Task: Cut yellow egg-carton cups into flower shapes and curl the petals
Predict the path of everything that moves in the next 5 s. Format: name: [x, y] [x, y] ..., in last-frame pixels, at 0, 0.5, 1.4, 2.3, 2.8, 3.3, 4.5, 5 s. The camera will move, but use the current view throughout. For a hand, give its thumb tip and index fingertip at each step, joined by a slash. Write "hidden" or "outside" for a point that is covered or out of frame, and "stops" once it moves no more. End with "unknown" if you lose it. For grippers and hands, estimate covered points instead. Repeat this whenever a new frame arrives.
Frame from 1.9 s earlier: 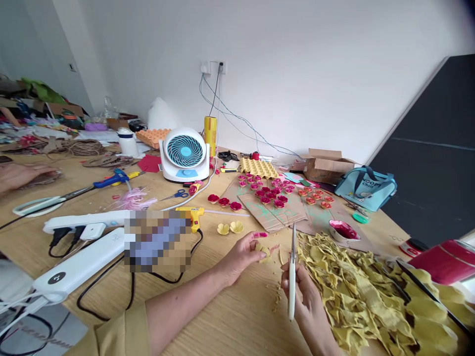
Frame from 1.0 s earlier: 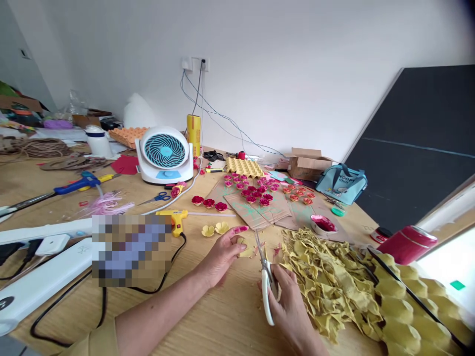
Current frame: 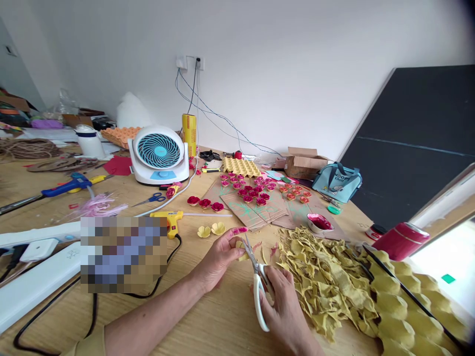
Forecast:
white-handled scissors: [258, 278] [258, 277] [260, 279] [276, 261] [279, 261] [280, 263] [273, 270] [261, 274]
yellow egg-carton flower cup: [242, 249] [241, 248] [241, 249] [250, 272] [254, 270] [256, 265] [245, 250] [243, 244]
left hand: [248, 249]/[246, 230] [248, 251]/[247, 230] [248, 252]/[248, 230] [253, 283]/[263, 245] [262, 299]/[263, 246] [261, 284]/[263, 248] [249, 256]/[248, 235] [245, 250]/[244, 229]
right hand: [257, 285]/[262, 296] [257, 284]/[261, 292] [257, 285]/[266, 298] [259, 279]/[262, 265] [264, 275]/[266, 265] [264, 276]/[266, 264] [266, 274]/[262, 282] [255, 280]/[262, 295]

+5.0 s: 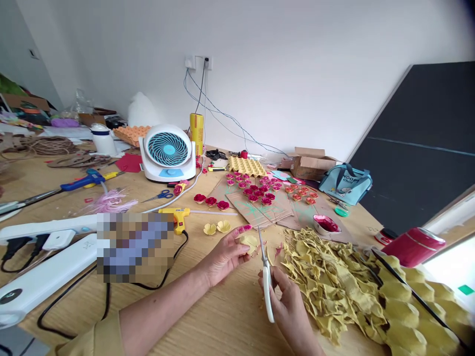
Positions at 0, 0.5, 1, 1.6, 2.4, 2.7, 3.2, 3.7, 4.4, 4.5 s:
white-handled scissors: [266, 273] [262, 276] [264, 278] [266, 283] stops
left hand: [251, 248]/[250, 228] [252, 246]/[250, 225] [254, 251]/[252, 228] [256, 254]/[253, 233] [257, 256]/[254, 235] [257, 256]/[254, 235] [257, 256]/[255, 236] [257, 256]/[254, 234] [257, 255]/[255, 231] [257, 255]/[256, 230]
right hand: [260, 278]/[267, 293] [260, 286]/[259, 287] [258, 287]/[255, 281] [261, 288]/[253, 287] [261, 289]/[254, 292] [260, 289]/[254, 293] [259, 288]/[251, 288] [261, 288]/[255, 294] unknown

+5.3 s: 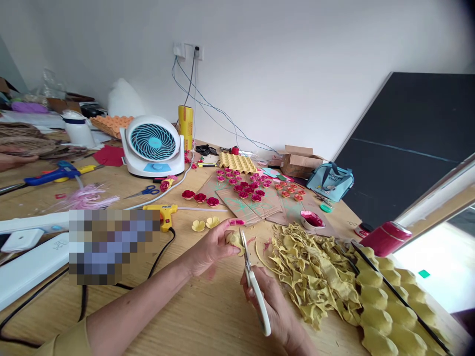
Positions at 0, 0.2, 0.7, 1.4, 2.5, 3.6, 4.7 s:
white-handled scissors: [252, 278] [250, 279] [270, 256] [269, 256] [252, 270] [253, 273] [254, 276]
yellow egg-carton flower cup: [235, 239] [232, 239] [242, 246] [250, 261] [240, 244] [245, 251] [244, 251]
left hand: [242, 251]/[244, 225] [238, 251]/[243, 223] [249, 256]/[249, 233] [253, 264]/[253, 251] [240, 241]/[237, 226] [246, 249]/[243, 230] [245, 250]/[243, 227]
right hand: [247, 287]/[246, 295] [245, 288]/[248, 298] [252, 272]/[256, 257] [255, 273]/[259, 259] [250, 276]/[257, 285] [248, 279]/[253, 284] [249, 283]/[256, 291]

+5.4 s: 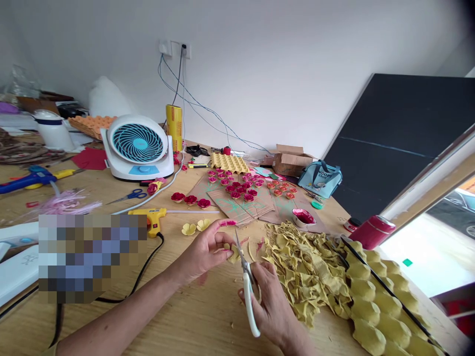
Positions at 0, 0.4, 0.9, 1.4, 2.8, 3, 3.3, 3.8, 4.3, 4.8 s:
white-handled scissors: [246, 279] [247, 275] [266, 256] [270, 255] [249, 269] [247, 270] [245, 272] [245, 276] stops
yellow egg-carton flower cup: [234, 253] [232, 253] [236, 267] [242, 270] [230, 239] stops
left hand: [236, 251]/[236, 226] [235, 250]/[236, 226] [237, 268]/[242, 237] [246, 291]/[251, 243] [234, 246]/[229, 227] [233, 245]/[228, 226] [234, 246]/[229, 227] [235, 250]/[232, 229] stops
right hand: [243, 287]/[251, 294] [243, 280]/[250, 296] [249, 273]/[252, 257] [253, 267]/[257, 256] [242, 283]/[249, 285] [240, 284]/[247, 285] [238, 287]/[244, 285] [238, 291]/[235, 286] [242, 286]/[236, 290] [243, 286]/[236, 291]

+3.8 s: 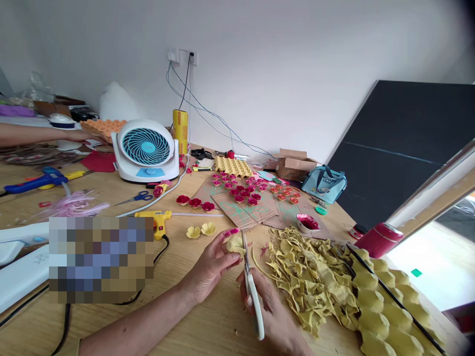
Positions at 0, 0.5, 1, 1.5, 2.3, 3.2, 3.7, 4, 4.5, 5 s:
white-handled scissors: [250, 282] [251, 283] [251, 284] [252, 285] [263, 272] [275, 258] outside outside [250, 351] [247, 288]
yellow egg-carton flower cup: [235, 244] [236, 245] [236, 244] [234, 243] [233, 243] [250, 263] [230, 265] [225, 270] [216, 271] [227, 284]
left hand: [241, 254]/[237, 233] [243, 256]/[240, 234] [243, 257]/[240, 231] [241, 256]/[240, 224] [239, 253]/[239, 226] [247, 265]/[251, 253] [225, 271]/[226, 272] [220, 277]/[221, 281] [216, 279]/[214, 278] [218, 297]/[224, 267]
right hand: [243, 296]/[240, 292] [248, 291]/[241, 296] [248, 292]/[241, 297] [249, 295]/[244, 300] [256, 280]/[250, 286] [259, 273]/[261, 261] outside outside outside [248, 298]/[254, 303]

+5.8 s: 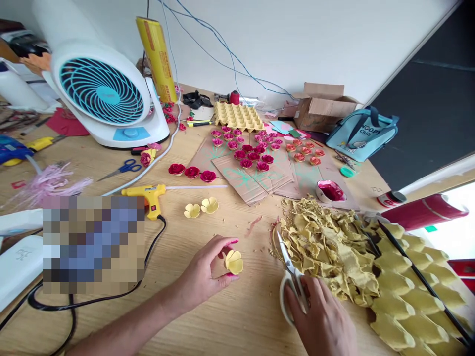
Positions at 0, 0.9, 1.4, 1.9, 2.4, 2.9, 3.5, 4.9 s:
yellow egg-carton flower cup: [234, 262] [237, 276] [239, 279] [215, 241] [217, 233] [242, 292] [252, 272] [258, 274]
yellow egg-carton flower: [192, 211] [192, 211] [192, 211] [192, 211] [192, 211] [192, 211] [192, 211] [223, 278]
yellow egg-carton flower: [209, 206] [209, 206] [209, 206] [209, 206] [209, 206] [209, 206] [209, 206] [233, 273]
left hand: [233, 274]/[238, 247] [232, 283]/[242, 267] [238, 288]/[248, 269] [221, 249]/[222, 229] [224, 240]/[226, 221] [239, 297]/[256, 284] [206, 225]/[209, 202] [231, 282]/[240, 262]
right hand: [289, 286]/[297, 287] [251, 289]/[251, 274] [250, 283]/[245, 272] [278, 304]/[272, 298] [288, 327]/[278, 334] [252, 285]/[249, 284] [259, 264]/[259, 271] [269, 266]/[267, 272]

